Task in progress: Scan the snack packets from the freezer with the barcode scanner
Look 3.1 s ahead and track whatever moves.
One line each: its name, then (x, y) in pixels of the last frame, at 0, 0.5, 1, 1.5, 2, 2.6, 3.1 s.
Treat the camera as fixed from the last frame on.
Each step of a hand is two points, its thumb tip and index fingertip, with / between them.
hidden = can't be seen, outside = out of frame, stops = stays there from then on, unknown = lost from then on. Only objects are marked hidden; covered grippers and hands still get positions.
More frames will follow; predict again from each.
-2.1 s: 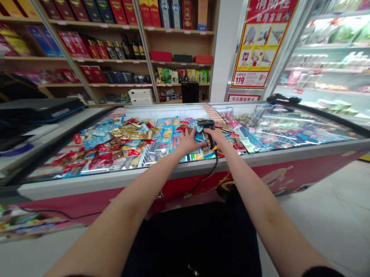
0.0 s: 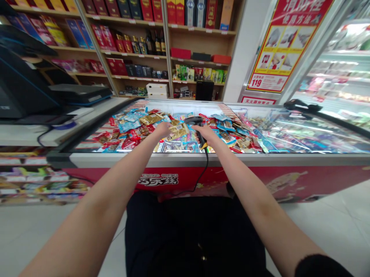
black and yellow barcode scanner: (197, 125) (199, 122) (203, 123) (205, 123) (216, 120) (219, 122) (203, 124)
gold snack packet: (176, 132) (181, 126) (183, 127) (185, 126) (204, 127) (213, 140) hidden
left hand: (174, 134)/(172, 131) (178, 129)/(178, 125) (180, 128)/(180, 124) (180, 129)/(180, 124) (201, 129)/(197, 125) (207, 141)/(203, 133) (171, 130)/(170, 126)
right hand: (190, 127)/(195, 131) (192, 127)/(198, 129) (198, 129)/(203, 131) (200, 129)/(205, 132) (210, 123)/(214, 126) (212, 125)/(217, 129) (196, 128)/(201, 131)

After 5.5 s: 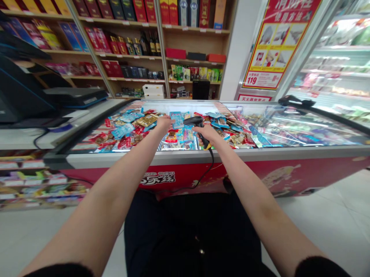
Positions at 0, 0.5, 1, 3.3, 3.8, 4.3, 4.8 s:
black and yellow barcode scanner: (197, 125) (200, 125) (212, 122) (191, 130) stops
blue snack packet: (176, 120) (179, 119) (190, 121) hidden hidden hidden hidden
red snack packet: hidden hidden hidden (173, 138) (172, 125) stops
left hand: (180, 121)/(172, 119) (180, 122)/(176, 118) (191, 124)/(185, 121) (180, 130)/(172, 129) (177, 125)/(170, 126) stops
right hand: (192, 129)/(196, 132) (194, 130)/(200, 132) (206, 126)/(211, 130) (186, 136)/(190, 137) (187, 136)/(192, 137) stops

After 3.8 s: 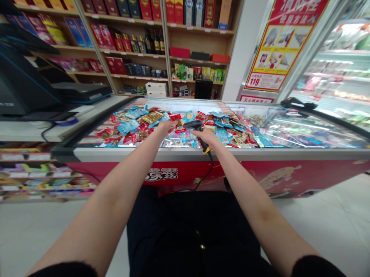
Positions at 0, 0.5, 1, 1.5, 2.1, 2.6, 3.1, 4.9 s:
black and yellow barcode scanner: (197, 128) (197, 128) (197, 128) (199, 127) (214, 124) (233, 124) (227, 123) (196, 127)
red snack packet: (176, 122) (175, 121) (175, 121) (177, 120) (191, 122) (217, 134) (217, 138) (217, 138)
left hand: (181, 123)/(174, 123) (180, 122)/(173, 121) (178, 123)/(173, 121) (179, 123)/(175, 120) (193, 124)/(187, 122) (216, 133)/(212, 128) unknown
right hand: (191, 133)/(196, 135) (192, 134)/(197, 136) (193, 133)/(198, 136) (193, 133)/(199, 137) (209, 129)/(213, 131) (226, 126)/(232, 129) (220, 127)/(225, 130) (190, 132)/(196, 134)

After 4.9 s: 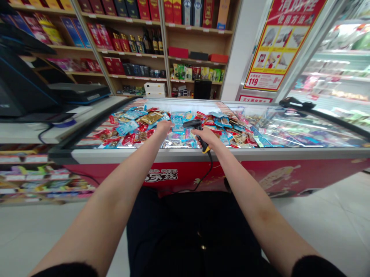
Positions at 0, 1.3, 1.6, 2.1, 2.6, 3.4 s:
black and yellow barcode scanner: (196, 128) (229, 122) (230, 123) (212, 126) (194, 128) (198, 128)
right hand: (190, 132)/(196, 135) (222, 125)/(226, 129) (223, 126)/(227, 130) (206, 128)/(210, 132) (189, 131)/(193, 134) (192, 132)/(196, 134)

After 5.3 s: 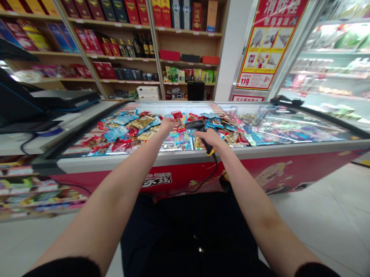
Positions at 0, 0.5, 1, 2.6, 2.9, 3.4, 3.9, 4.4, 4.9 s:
black and yellow barcode scanner: (199, 129) (209, 125) (218, 125) (186, 111) (189, 109) stops
red snack packet: (179, 121) (184, 123) (195, 120) hidden hidden hidden hidden hidden hidden
left hand: (180, 126)/(175, 123) (186, 126)/(180, 123) (192, 127)/(191, 125) unknown
right hand: (194, 134)/(199, 138) (203, 130)/(209, 133) (212, 128)/(216, 132) (184, 110)/(186, 114) (187, 110)/(190, 113) stops

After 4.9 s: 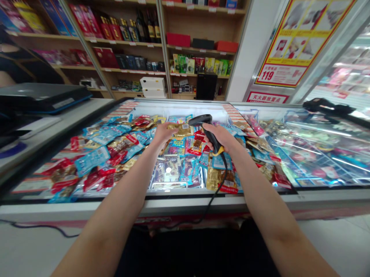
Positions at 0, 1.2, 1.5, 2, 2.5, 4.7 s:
black and yellow barcode scanner: (205, 125) (220, 120) (212, 122) (187, 123) (194, 125) (206, 109)
gold snack packet: (182, 130) (204, 136) stops
blue snack packet: hidden (151, 135) (151, 135) (153, 136) (161, 133) (192, 122)
left hand: (182, 129)/(178, 126) (200, 138)/(201, 135) (181, 132)/(183, 127) (154, 140)/(152, 132) (159, 134)/(159, 126) (191, 123)/(184, 122)
right hand: (201, 125)/(204, 133) (216, 116)/(218, 125) (209, 120)/(209, 128) (185, 121)/(186, 129) (192, 123)/(192, 131) (204, 103)/(204, 112)

